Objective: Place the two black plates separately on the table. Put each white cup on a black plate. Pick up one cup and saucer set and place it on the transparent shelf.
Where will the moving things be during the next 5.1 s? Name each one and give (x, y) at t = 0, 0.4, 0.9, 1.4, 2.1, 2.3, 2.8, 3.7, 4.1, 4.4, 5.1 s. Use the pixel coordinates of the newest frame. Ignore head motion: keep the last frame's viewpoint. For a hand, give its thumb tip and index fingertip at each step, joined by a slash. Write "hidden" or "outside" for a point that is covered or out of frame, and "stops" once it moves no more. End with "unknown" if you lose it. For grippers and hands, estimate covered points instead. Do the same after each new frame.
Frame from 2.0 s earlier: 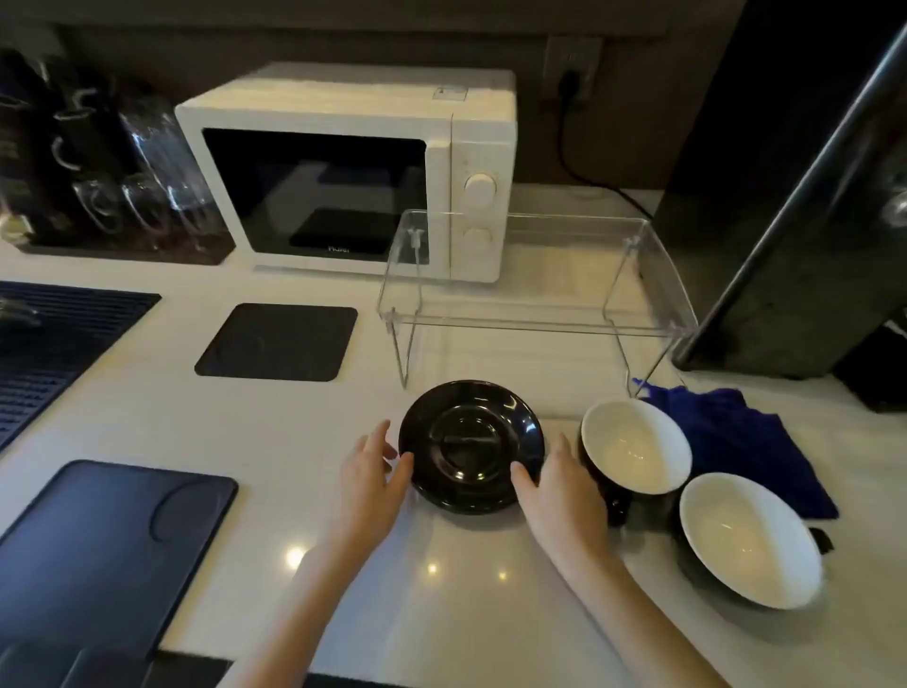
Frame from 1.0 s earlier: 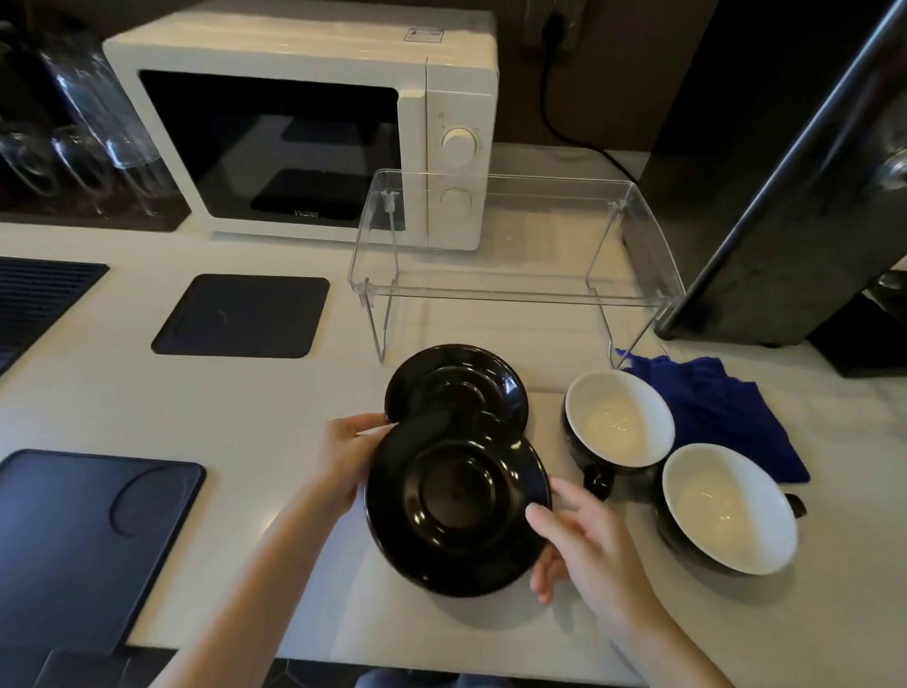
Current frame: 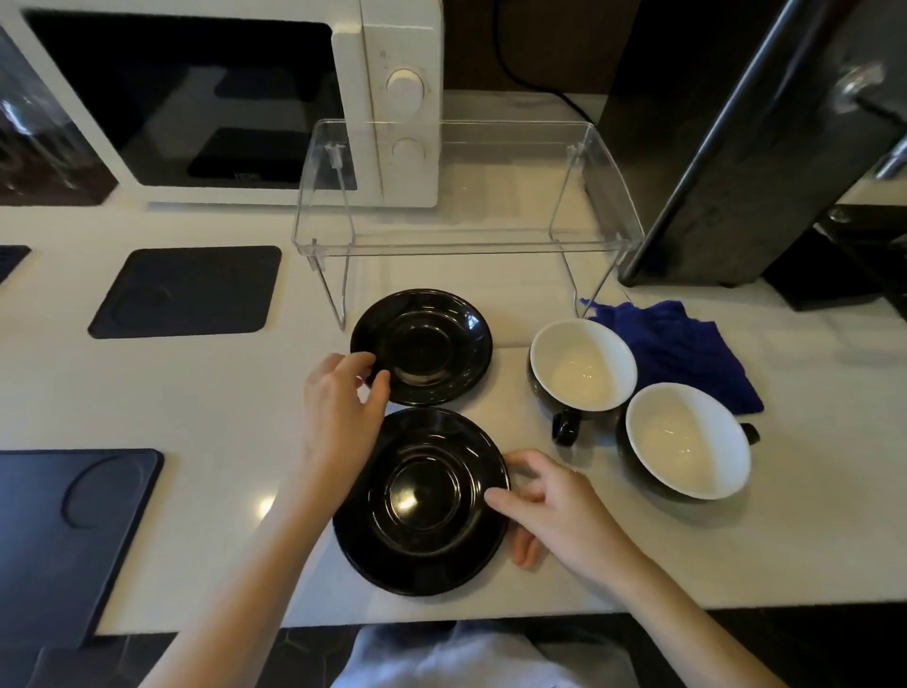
large black saucer: (421, 501) (422, 503) (422, 503) (422, 503) (422, 503) (422, 503) (422, 503) (426, 504) (463, 411) (508, 256) (533, 183)
small black cup with white interior: (581, 370) (581, 370) (586, 368) (505, 332) (421, 331) (417, 329) (419, 327) (421, 320) stops
large black cup with white interior: (686, 443) (686, 443) (681, 444) (579, 447) (430, 482) (420, 486) (417, 481) (424, 481) (464, 364) (516, 197) (539, 140)
left hand: (382, 369)/(376, 353) (549, 419)/(561, 438) (571, 418)/(583, 441) (457, 371)/(466, 396) (382, 363)/(390, 385) (377, 361)/(385, 384) (379, 357)/(392, 377) (355, 527)/(359, 499) (384, 429)/(385, 407) (412, 262)/(422, 249) (467, 190)/(470, 187)
right hand: (490, 491)/(489, 466) (722, 390)/(717, 371) (725, 424)/(740, 457) (619, 413)/(640, 446) (469, 436)/(503, 462) (461, 438)/(487, 463) (456, 436)/(473, 443) (506, 481)/(496, 473) (549, 386)/(534, 375) (597, 244)/(579, 235) (593, 178)/(587, 178)

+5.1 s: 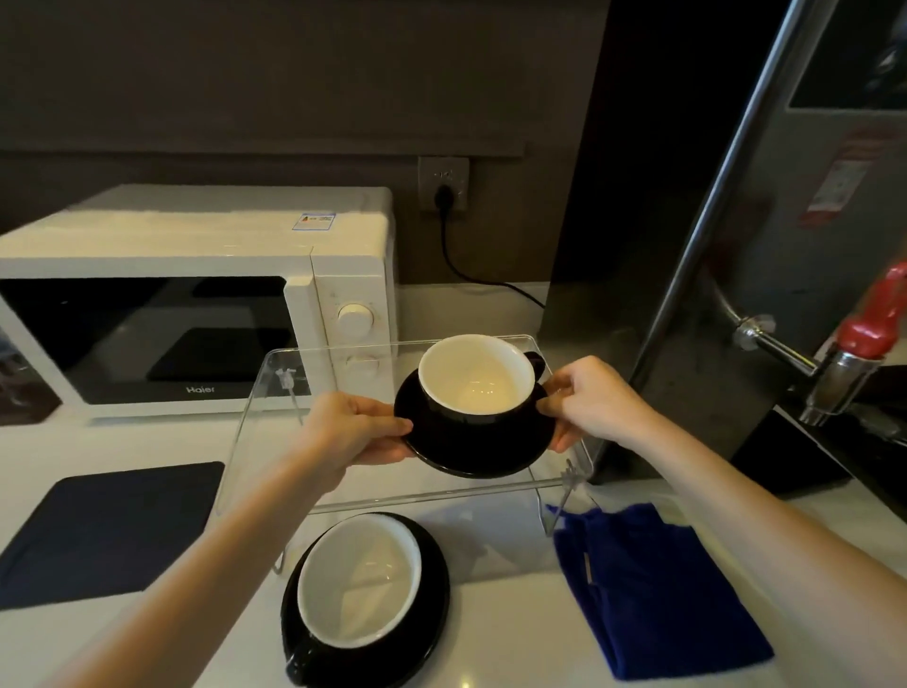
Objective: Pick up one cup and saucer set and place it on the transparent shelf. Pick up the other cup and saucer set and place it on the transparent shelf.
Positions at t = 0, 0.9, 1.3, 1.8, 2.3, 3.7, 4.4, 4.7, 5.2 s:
large black saucer: (475, 418) (476, 425) (482, 410) (484, 394) stops
small black saucer: (366, 604) (366, 604) (366, 604) (366, 604) (366, 604) (307, 619) (326, 438) (327, 438) (316, 442)
small black cup with white interior: (359, 584) (359, 584) (359, 584) (359, 584) (359, 584) (304, 556) (324, 398) (325, 399) (314, 403)
large black cup with white interior: (476, 382) (477, 389) (484, 374) (486, 360) stops
left hand: (408, 430)/(412, 423) (470, 472)/(420, 393) (483, 453)/(438, 388) (484, 434)/(428, 373) (345, 499)/(352, 470) (185, 651)/(201, 654) (250, 455)/(263, 461) (257, 453)/(266, 457) (217, 488)/(242, 493)
right hand: (536, 404)/(531, 401) (570, 424)/(552, 434) (577, 426)/(554, 445) (579, 426)/(556, 452) (542, 470)/(531, 452) (419, 608)/(407, 598) (399, 431)/(389, 445) (394, 428)/(390, 435) (327, 504)/(347, 475)

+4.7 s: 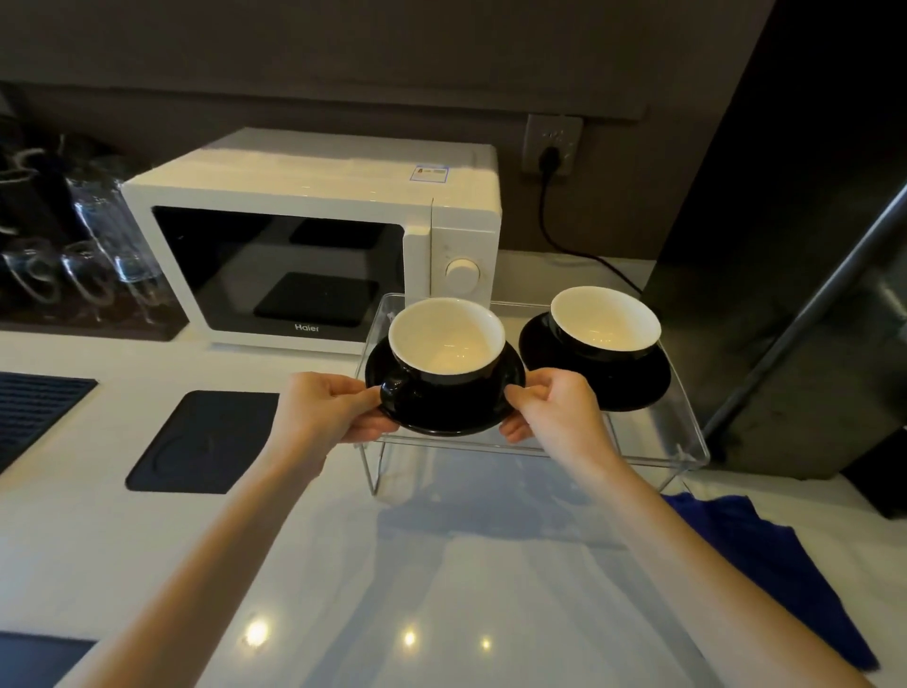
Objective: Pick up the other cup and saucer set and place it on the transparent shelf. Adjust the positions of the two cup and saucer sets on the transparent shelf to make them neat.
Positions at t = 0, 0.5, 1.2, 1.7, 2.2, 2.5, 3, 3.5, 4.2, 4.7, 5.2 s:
small black saucer: (445, 383) (443, 384) (441, 358) (440, 349) stops
small black cup with white interior: (446, 346) (446, 346) (445, 324) (444, 316) stops
left hand: (380, 388)/(387, 394) (344, 415)/(356, 424) (341, 421)/(377, 449) (348, 416)/(376, 447) (343, 421)/(374, 445) (343, 420)/(374, 448) (345, 419)/(374, 445) (344, 421)/(373, 445) (347, 421)/(377, 448) (505, 449)/(494, 425) (513, 447)/(497, 433)
right hand: (507, 382)/(506, 388) (450, 443)/(467, 419) (457, 406)/(459, 402) (450, 395)/(453, 388) (471, 403)/(468, 381) (460, 401)/(470, 396) (436, 427)/(426, 421) (417, 395)/(436, 402) (463, 390)/(463, 366) (649, 400)/(644, 375) (613, 407)/(618, 388)

